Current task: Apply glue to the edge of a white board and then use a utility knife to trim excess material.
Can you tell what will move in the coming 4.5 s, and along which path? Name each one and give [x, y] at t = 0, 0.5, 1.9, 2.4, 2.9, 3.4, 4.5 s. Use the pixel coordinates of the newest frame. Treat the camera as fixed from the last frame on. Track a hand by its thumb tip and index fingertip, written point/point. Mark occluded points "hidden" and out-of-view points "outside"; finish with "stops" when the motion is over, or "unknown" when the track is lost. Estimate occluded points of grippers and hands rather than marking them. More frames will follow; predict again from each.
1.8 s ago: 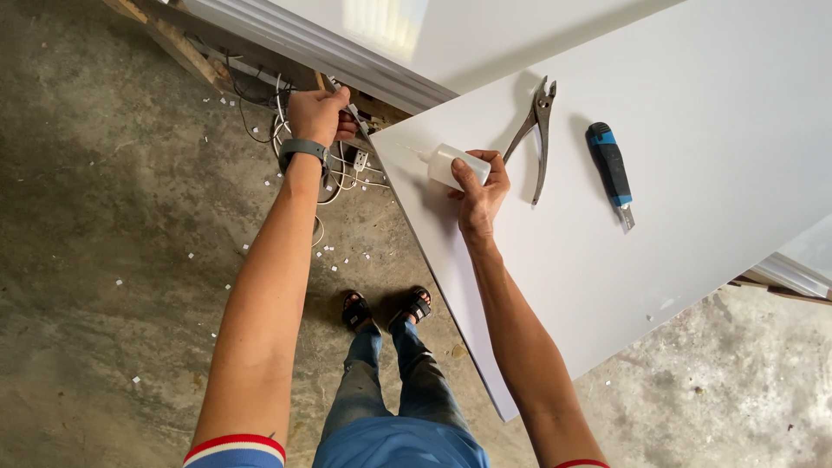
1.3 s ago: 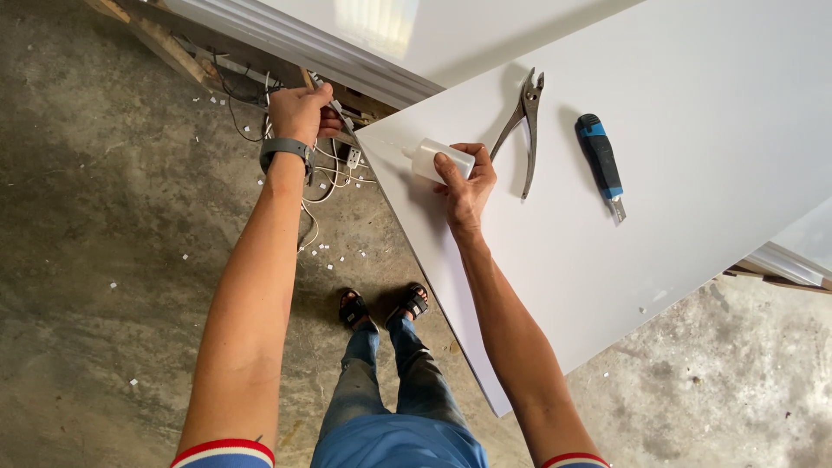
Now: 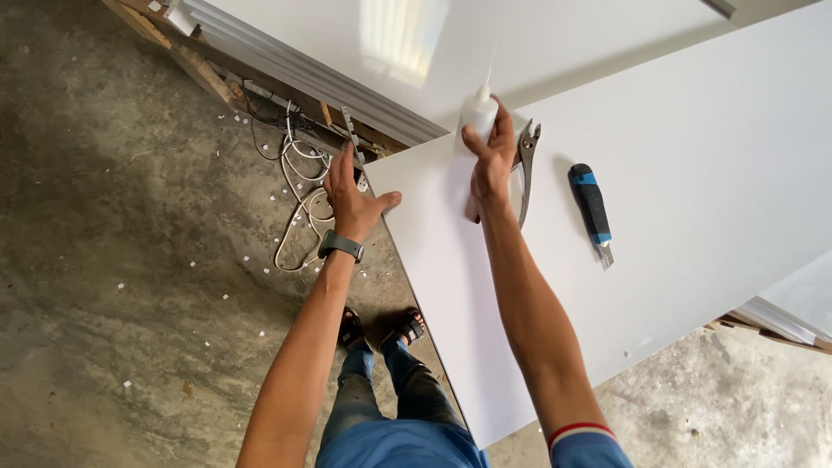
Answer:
translucent glue bottle: [478, 120] [481, 53] [478, 45] stops
thin grey edge strip: [352, 135] [352, 135] [324, 133] [325, 132] [327, 133] [321, 122] [359, 116]
left hand: [399, 198]/[349, 143] [391, 200]/[343, 148] [364, 193]/[341, 155] [364, 193]/[344, 158] [366, 186]/[349, 161] [370, 175]/[342, 149] [371, 152]/[349, 136]
right hand: [467, 129]/[488, 101] [456, 61]/[494, 44] [344, 178]/[375, 149] [346, 176]/[372, 150] [351, 175]/[377, 146] [504, 245]/[513, 229] [595, 271]/[622, 264]

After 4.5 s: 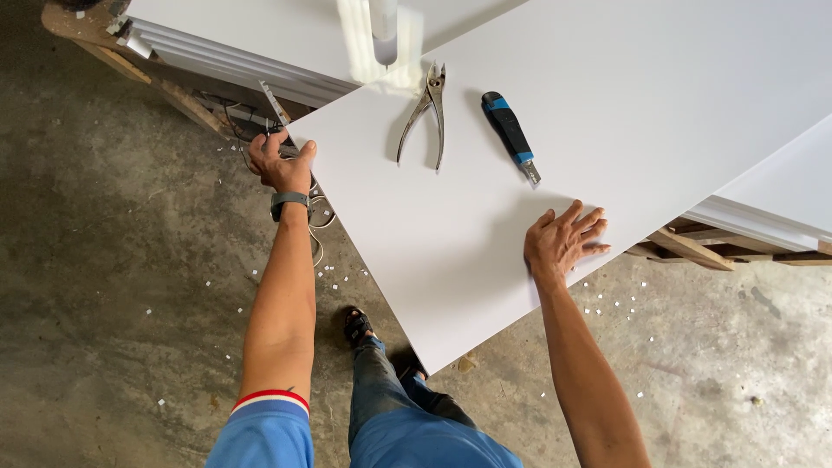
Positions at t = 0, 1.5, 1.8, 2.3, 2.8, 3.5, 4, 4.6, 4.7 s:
right hand: [550, 215]/[578, 204] [553, 214]/[580, 203] [551, 214]/[580, 202] [551, 213]/[580, 200] [552, 212]/[580, 199] [553, 210]/[580, 199] [552, 210]/[581, 198] [537, 187]/[567, 174] [514, 162]/[552, 141]

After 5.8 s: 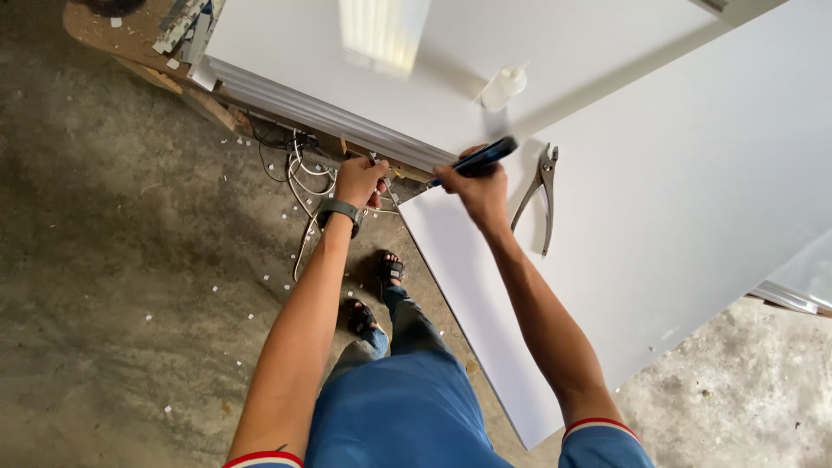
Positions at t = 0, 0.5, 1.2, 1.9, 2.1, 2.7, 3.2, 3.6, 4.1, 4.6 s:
blue and black utility knife: [478, 160] [452, 194] [448, 193] [595, 375] [567, 397] [670, 430] [487, 410] [496, 361] [486, 340] [482, 328]
large white board: [630, 208] [630, 208] [630, 208] [634, 204] [633, 214] [620, 273] [585, 310] stops
thin grey edge strip: [389, 187] [395, 187] [395, 182] [398, 155] [388, 175] [431, 264] [468, 294] [474, 316] stops
left hand: [383, 161]/[380, 177] [396, 162]/[391, 176] [404, 169]/[399, 184] [438, 198]/[433, 194] [432, 214]/[428, 208] [482, 288]/[476, 284] [467, 302]/[450, 281] [460, 328]/[463, 307] [460, 306]/[520, 295] [460, 302]/[521, 292]
right hand: [440, 168]/[459, 160] [419, 186]/[435, 181] [424, 205]/[418, 190] [600, 361]/[618, 363] [587, 393]/[601, 402] [665, 422]/[704, 435] [506, 412]/[508, 391] [498, 381]/[502, 363] [493, 363]/[487, 349] [494, 353]/[487, 358]

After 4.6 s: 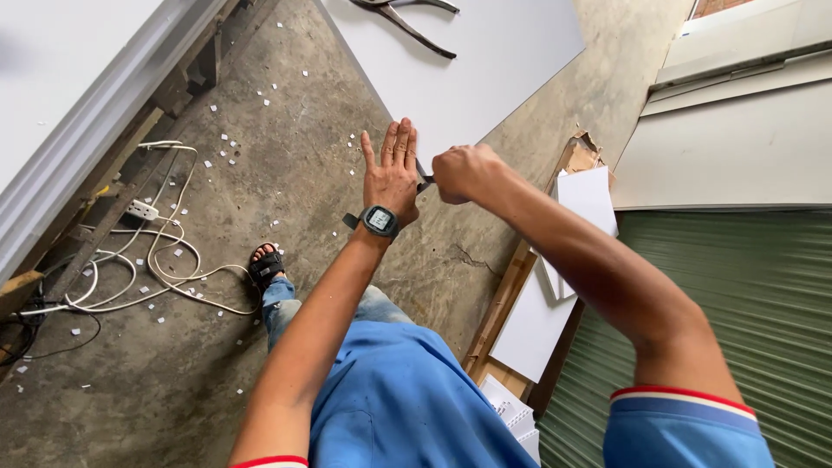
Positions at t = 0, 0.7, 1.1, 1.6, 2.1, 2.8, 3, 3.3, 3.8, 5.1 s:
blue and black utility knife: [432, 181] [433, 184] [505, 182] [488, 216] [464, 183] [462, 187] [469, 186] [451, 208] [474, 240] [491, 48]
thin grey edge strip: [422, 187] [425, 187] [431, 187] hidden hidden hidden hidden hidden hidden [409, 204]
left hand: [399, 195]/[411, 127] [403, 198]/[411, 127] [429, 193]/[410, 125] [420, 181]/[400, 134] [430, 185]/[406, 138] [417, 184]/[405, 138] [415, 185]/[408, 138] [426, 184]/[410, 136] [413, 176]/[404, 132] [320, 253]/[307, 217]
right hand: [462, 183]/[464, 191] [456, 188]/[455, 192] [486, 207]/[482, 184] [454, 202]/[459, 201] [429, 172]/[404, 164] [418, 178]/[396, 170] [424, 176]/[398, 167] [416, 190]/[406, 192] [449, 223]/[432, 219] [481, 75]/[509, 31]

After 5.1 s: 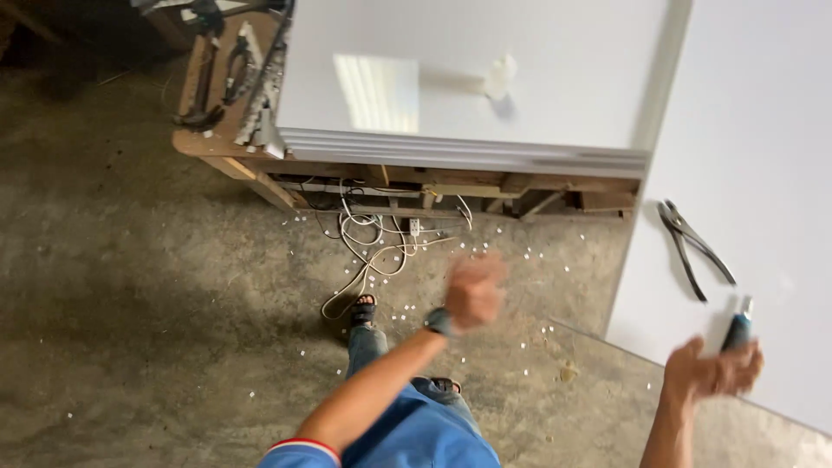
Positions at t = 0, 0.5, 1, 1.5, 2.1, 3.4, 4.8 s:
blue and black utility knife: [737, 333] [746, 408] [746, 408] [746, 408] [687, 462] [646, 418] [613, 332]
left hand: [497, 283]/[517, 262] [193, 134]/[193, 122] [473, 307]/[495, 292] [568, 384]/[604, 330] [576, 388]/[604, 343] [583, 346]/[572, 332] [563, 371]/[610, 339]
right hand: [701, 353]/[759, 352] [476, 424]/[489, 428] [530, 455]/[548, 462] [712, 385]/[779, 394] outside/[710, 443] [629, 395]/[646, 391] [587, 356]/[594, 358]

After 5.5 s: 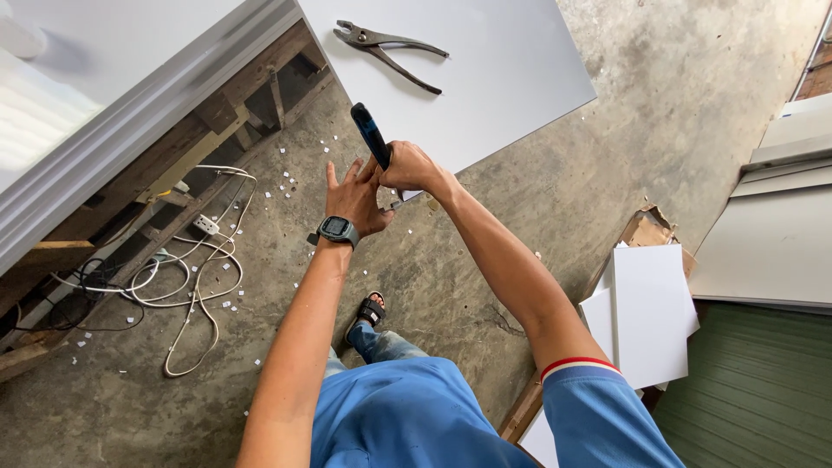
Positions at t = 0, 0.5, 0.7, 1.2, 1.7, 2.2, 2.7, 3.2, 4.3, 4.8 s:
translucent glue bottle: [18, 32] [18, 32] [18, 32] [18, 32] [18, 32] [18, 32] [18, 32] [18, 32] outside [361, 190]
blue and black utility knife: [373, 140] [392, 148] [382, 157] [374, 148] [380, 139] [465, 158] [441, 141] [432, 110] [446, 126] [446, 126]
left hand: [388, 215]/[387, 154] [385, 213]/[384, 150] [388, 210]/[391, 164] [389, 209]/[387, 171] [389, 212]/[388, 168] [412, 201]/[386, 157] [403, 201]/[387, 163] [390, 207]/[385, 203] [18, 52]/outside [378, 200]/[357, 173]
right hand: [384, 178]/[378, 177] [387, 180]/[392, 177] [388, 186]/[394, 184] [384, 183]/[385, 177] [386, 181]/[393, 176] [470, 182]/[471, 162] [462, 158]/[462, 143] [435, 129]/[452, 96] [464, 201]/[447, 174] [416, 246]/[437, 185]

